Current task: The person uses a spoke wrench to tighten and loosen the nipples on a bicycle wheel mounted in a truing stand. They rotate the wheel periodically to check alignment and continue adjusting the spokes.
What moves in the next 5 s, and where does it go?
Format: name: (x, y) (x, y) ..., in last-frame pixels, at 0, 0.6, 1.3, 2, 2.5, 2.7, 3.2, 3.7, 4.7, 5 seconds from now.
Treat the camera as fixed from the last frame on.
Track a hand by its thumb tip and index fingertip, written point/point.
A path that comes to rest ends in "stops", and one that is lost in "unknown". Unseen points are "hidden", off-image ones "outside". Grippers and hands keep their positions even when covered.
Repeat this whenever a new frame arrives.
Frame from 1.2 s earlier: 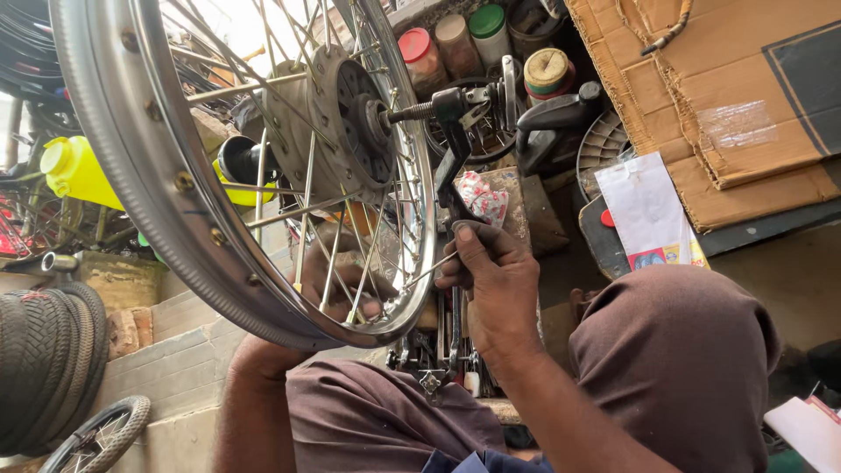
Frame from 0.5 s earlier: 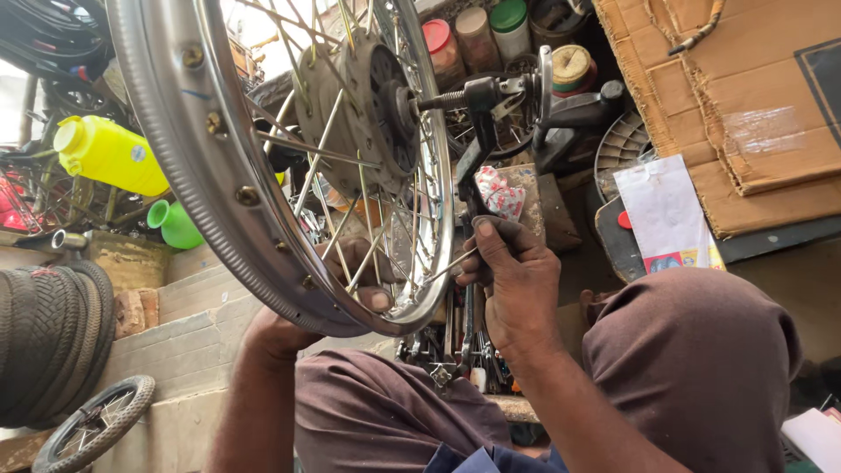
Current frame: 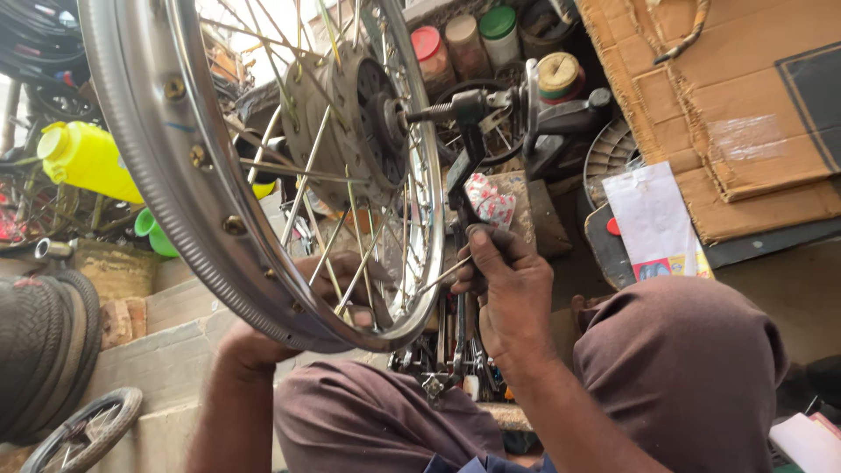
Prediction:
chrome spoked wheel: (282, 142) (306, 134) (318, 130) (296, 148) (290, 150) (292, 149) (310, 136) (306, 138) (298, 142) (291, 145)
thin metal spoke wrench: (444, 275) (454, 269) (460, 265) (458, 267) (456, 271) (457, 271) (458, 268) (433, 282) (431, 278) (415, 293)
left hand: (377, 319)/(386, 278) (379, 315)/(389, 275) (390, 312)/(399, 278) (393, 313)/(396, 292) (388, 314)/(395, 289) (389, 316)/(389, 292) (390, 310)/(391, 284) (361, 329)/(372, 308) (384, 339)/(381, 315) (387, 339)/(390, 318)
right hand: (477, 237)/(472, 234) (483, 233)/(479, 231) (488, 227)/(486, 229) (489, 230)/(485, 229) (490, 233)/(486, 232) (488, 233)/(483, 231) (490, 232)/(484, 229) (472, 244)/(458, 238) (453, 266)/(447, 256) (426, 266)/(417, 255)

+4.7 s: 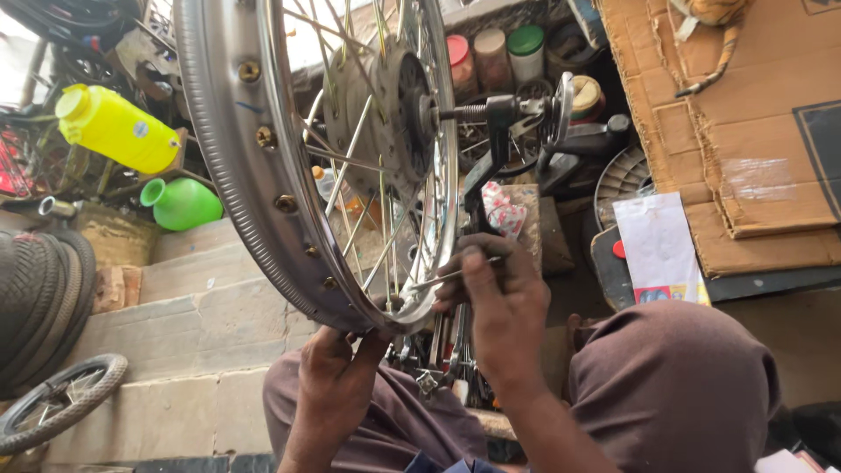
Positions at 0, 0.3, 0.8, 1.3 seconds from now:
chrome spoked wheel: (326, 129) (318, 131) (328, 129) (367, 119)
thin metal spoke wrench: (440, 277) (424, 290) (515, 284) (510, 249)
left hand: (386, 332)/(386, 309) (388, 333)/(393, 313) (406, 342)/(402, 309) (416, 356)/(395, 300)
right hand: (464, 267)/(458, 258) (437, 265)/(429, 253) (538, 229)/(532, 225) (510, 235)/(522, 218)

